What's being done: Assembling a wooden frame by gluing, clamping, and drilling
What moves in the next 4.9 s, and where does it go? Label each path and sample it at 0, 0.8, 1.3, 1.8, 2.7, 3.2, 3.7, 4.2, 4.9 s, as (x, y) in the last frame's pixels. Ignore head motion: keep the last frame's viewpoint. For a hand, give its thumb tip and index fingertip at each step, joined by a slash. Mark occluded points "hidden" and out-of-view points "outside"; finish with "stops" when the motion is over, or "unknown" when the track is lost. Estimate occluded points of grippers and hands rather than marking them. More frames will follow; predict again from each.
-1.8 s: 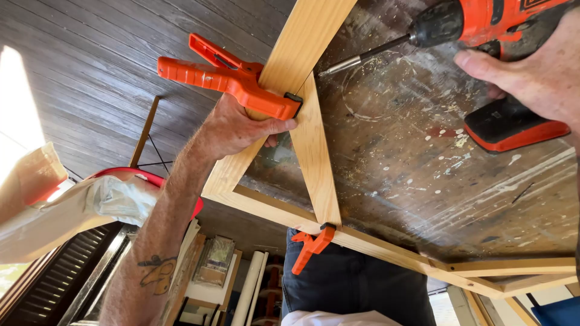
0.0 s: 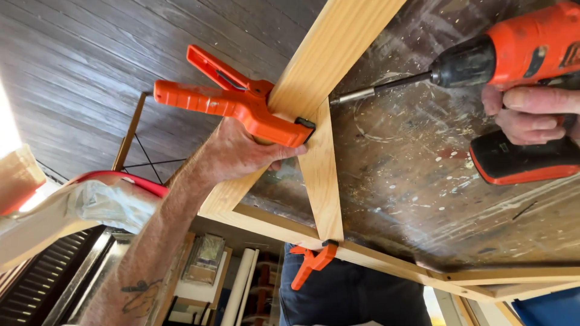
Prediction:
orange and black cordless drill: (526, 63) (563, 175) (560, 258) (560, 298) (504, 259) (472, 256) (469, 257) (468, 255) (460, 247)
left hand: (305, 153)/(298, 147) (290, 142)/(289, 129) (267, 126)/(247, 108) (309, 107)/(302, 76) unknown
right hand: (512, 102)/(491, 115) (526, 191)/(491, 181) (486, 242)/(471, 211) (480, 276)/(465, 246) (470, 258)/(445, 248) (446, 261)/(432, 259) (443, 257)/(431, 252) (443, 258)/(434, 255) (439, 253)/(441, 258)

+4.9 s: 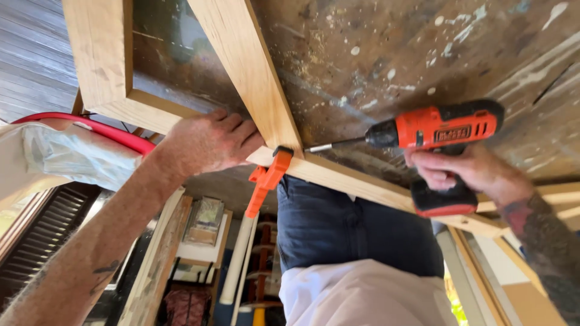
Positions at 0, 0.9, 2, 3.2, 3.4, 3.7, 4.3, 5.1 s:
orange and black cordless drill: (442, 136) outside (541, 138) stops
orange spring clamp: (269, 179) (269, 179) (269, 179) (269, 161) (271, 159) (266, 161) (263, 192) (263, 192)
left hand: (254, 143)/(258, 136) (263, 170)/(252, 133) outside outside unknown
right hand: (420, 163)/(424, 171) (519, 149)/(534, 123) (301, 216)/(311, 204) (247, 164)/(249, 166) (247, 163)/(250, 163) (235, 163)/(246, 162) outside outside

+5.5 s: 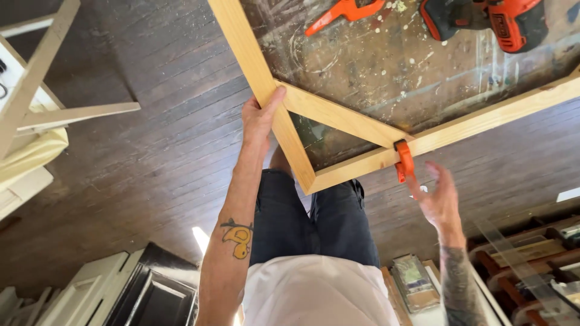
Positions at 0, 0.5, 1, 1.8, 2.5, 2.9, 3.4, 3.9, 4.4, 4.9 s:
orange spring clamp: (347, 10) (347, 10) (347, 10) (347, 10) (347, 10) (359, 10) (281, 130) (14, 67) outside hidden
orange spring clamp: (404, 161) (403, 161) (397, 216) (391, 252) (420, 208) (434, 184) (298, 142) (33, 65) outside hidden
left hand: (286, 90)/(277, 91) (283, 89)/(276, 91) (281, 91)/(272, 89) (271, 90)/(261, 92) (344, 70)/(351, 20) (366, 37)/outside (306, 138)/(286, 120) (24, 59)/(19, 34) outside unknown
right hand: (403, 177)/(422, 165) (387, 172)/(395, 173) (398, 227)/(397, 226) (378, 262)/(382, 264) (400, 220)/(407, 202) (411, 193)/(418, 175) (286, 183)/(310, 127) (265, 126)/(301, 91) outside outside

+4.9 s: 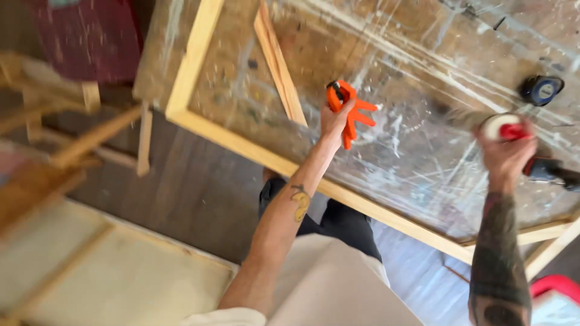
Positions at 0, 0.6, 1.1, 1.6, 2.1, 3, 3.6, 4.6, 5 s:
orange spring clamp: (345, 102) (330, 61) stops
orange spring clamp: (353, 103) (337, 55) stops
white glue bottle with red nozzle: (497, 129) (360, 130) (358, 130) (358, 130) (358, 130) (334, 173) (302, 229) (216, 295) (205, 299)
short wooden brace with angled ends: (279, 65) (279, 65) (275, 78) (289, 136) (265, 162) (183, 152) (120, 180) (133, 240) (128, 243)
left hand: (355, 98)/(349, 99) (304, 68)/(279, 58) (286, 79)/(267, 72) (288, 119)/(272, 118) (272, 184)/(281, 157) (196, 168)/(186, 152) (124, 208)/(124, 194) (124, 272)/(127, 247) (120, 274)/(118, 251)
right hand: (473, 128)/(509, 117) (346, 135)/(374, 120) (347, 188)/(360, 182) (323, 183)/(318, 160) (337, 178)/(310, 162) (450, 200)/(463, 182) (265, 222)/(291, 223) outside/(278, 288) outside/(260, 299)

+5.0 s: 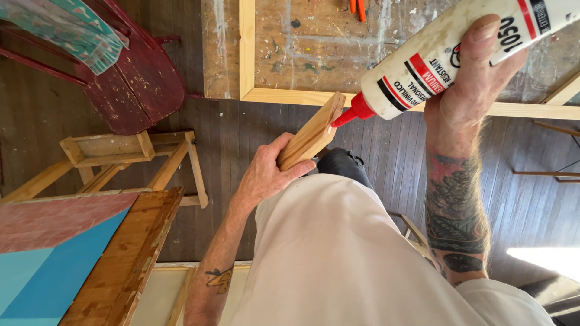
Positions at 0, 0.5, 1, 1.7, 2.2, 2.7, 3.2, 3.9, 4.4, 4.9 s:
white glue bottle with red nozzle: (449, 56) (453, 52) (482, 40) (462, 95) (472, 82) outside (467, 41) (465, 41) (474, 24) (474, 24)
short wooden brace with angled ends: (306, 139) (308, 146) (274, 116) (313, 73) (318, 74) (315, 35) (315, 4) outside (308, 31) (327, 50)
left hand: (312, 165)/(296, 158) (314, 172)/(298, 161) (277, 118)/(286, 100) (287, 4)/(299, 15) (299, 7)/(305, 13) outside (329, 18)/outside outside outside (345, 47)/(339, 26)
right hand: (488, 28)/outside (513, 11)/outside (579, 18)/outside (544, 97)/(494, 24) (564, 79)/(579, 27) outside (459, 45)/(459, 46) (449, 44)/(452, 39) outside outside

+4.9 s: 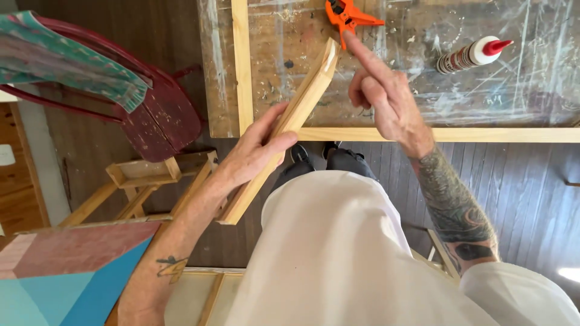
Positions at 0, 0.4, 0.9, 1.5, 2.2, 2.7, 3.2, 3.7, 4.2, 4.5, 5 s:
short wooden brace with angled ends: (282, 133) (286, 139) (291, 148) (292, 154) (288, 157) (289, 150) (293, 142) (281, 124) (306, 47) (322, 52) (328, 62)
left hand: (293, 136)/(296, 105) (299, 147)/(297, 112) (301, 158)/(299, 119) (297, 169)/(302, 129) (295, 170)/(297, 129) (296, 167)/(298, 127) (308, 156)/(306, 113) (297, 123)/(297, 90) outside outside outside
right hand: (368, 76)/(351, 37) (379, 127)/(347, 84) (390, 117)/(352, 69) (385, 107)/(354, 74) (398, 115)/(367, 66) (396, 105)/(367, 62) (397, 119)/(364, 67) (392, 141)/(363, 105) (359, 153)/(333, 111) (352, 176)/(316, 146) (374, 146)/(335, 119)

